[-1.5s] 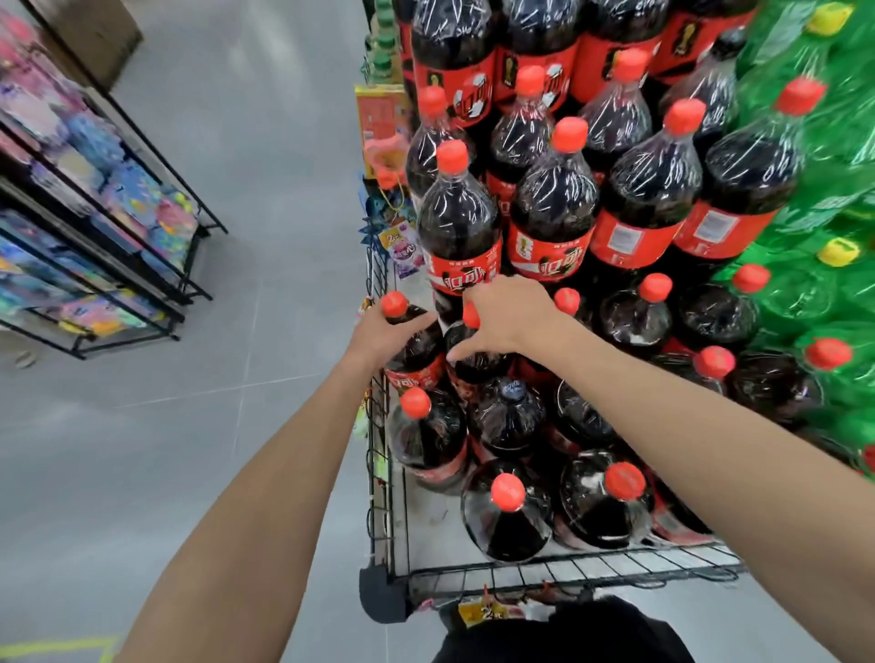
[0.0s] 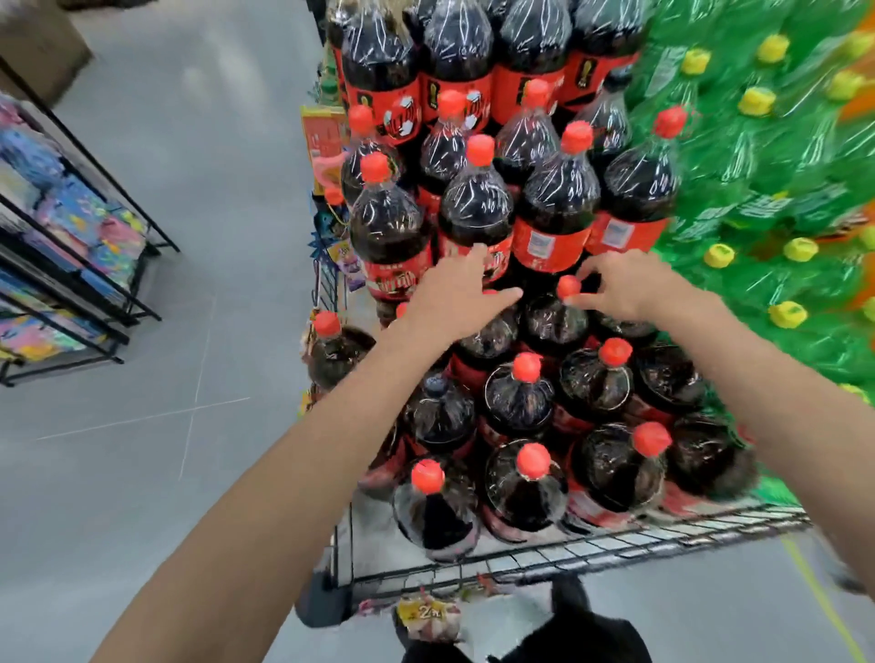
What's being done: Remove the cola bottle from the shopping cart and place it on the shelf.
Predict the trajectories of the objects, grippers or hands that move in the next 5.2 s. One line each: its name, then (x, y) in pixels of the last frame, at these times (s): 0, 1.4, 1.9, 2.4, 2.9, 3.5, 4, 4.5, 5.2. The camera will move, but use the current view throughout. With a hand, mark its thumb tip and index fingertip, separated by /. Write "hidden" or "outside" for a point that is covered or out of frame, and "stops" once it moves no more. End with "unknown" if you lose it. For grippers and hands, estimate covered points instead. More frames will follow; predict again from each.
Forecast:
large cola bottle with red cap: (381, 458) (366, 431) (363, 434) (360, 438) (362, 445) stops
left hand: (517, 289)/(487, 266) (399, 469)/(349, 398) (405, 468)/(336, 400) (395, 472)/(341, 401) (469, 588)/(406, 498) (493, 544)/(429, 484) (462, 564)/(403, 486) (422, 225)/(360, 211) (426, 212)/(366, 210)
right hand: (558, 302)/(582, 284) (441, 440)/(415, 386) (436, 418)/(428, 352) (393, 467)/(408, 427) (450, 532)/(423, 463) (551, 511)/(507, 455) (491, 420)/(508, 387) (455, 187)/(500, 129) (445, 204)/(475, 147)

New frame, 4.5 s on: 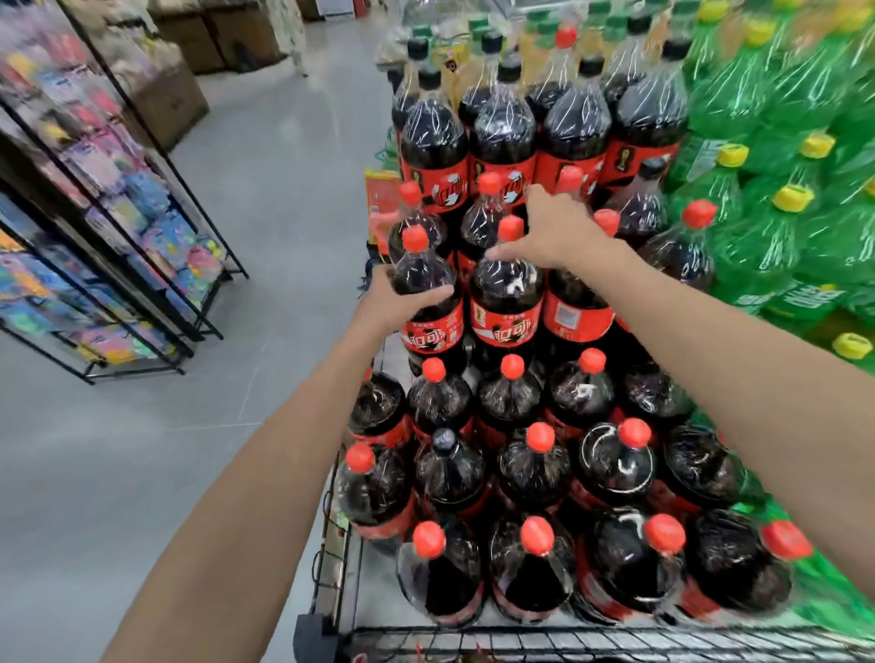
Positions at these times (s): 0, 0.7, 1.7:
left hand: (452, 289)/(401, 270) (457, 279)/(407, 269) (434, 213)/(411, 221)
right hand: (485, 259)/(533, 208) (475, 273)/(509, 223) (481, 206)/(505, 201)

